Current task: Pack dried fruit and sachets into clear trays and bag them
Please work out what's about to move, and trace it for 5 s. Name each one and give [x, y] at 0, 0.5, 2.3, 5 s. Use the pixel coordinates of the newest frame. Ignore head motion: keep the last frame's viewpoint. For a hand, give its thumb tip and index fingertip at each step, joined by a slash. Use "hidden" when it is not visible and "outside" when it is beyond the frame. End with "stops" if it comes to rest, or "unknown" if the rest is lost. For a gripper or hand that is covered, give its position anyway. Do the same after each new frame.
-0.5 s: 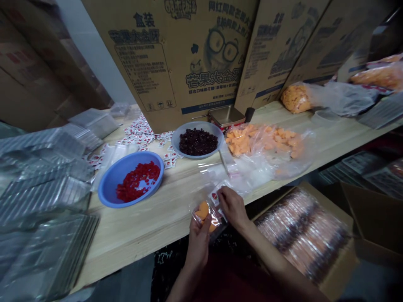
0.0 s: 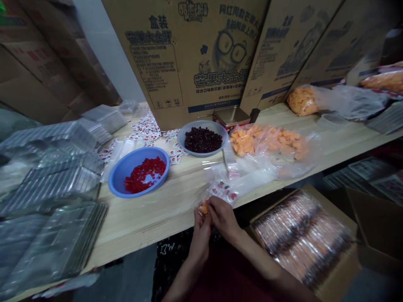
clear tray filled with dried fruit and sachets: [215, 198] [215, 189] [306, 269] hidden
clear plastic packaging bag: [219, 191] [217, 184] [307, 268] hidden
left hand: [210, 212]/[207, 203] [203, 216]/[201, 221] [298, 267]/[304, 275] [28, 235]/[43, 234]
right hand: [209, 205]/[208, 212] [205, 212]/[204, 218] [313, 270]/[313, 275] [188, 233]/[174, 225]

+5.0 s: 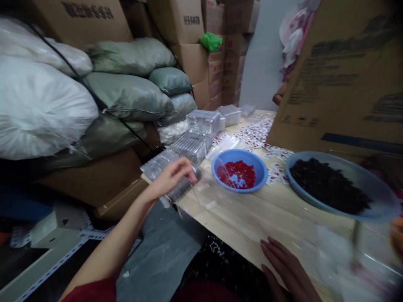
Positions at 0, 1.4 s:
empty clear plastic tray: [203, 186] [278, 235]
left hand: [193, 169]/[194, 172] [274, 213]/[274, 216]
right hand: [267, 273]/[261, 250] [347, 193]/[341, 192]

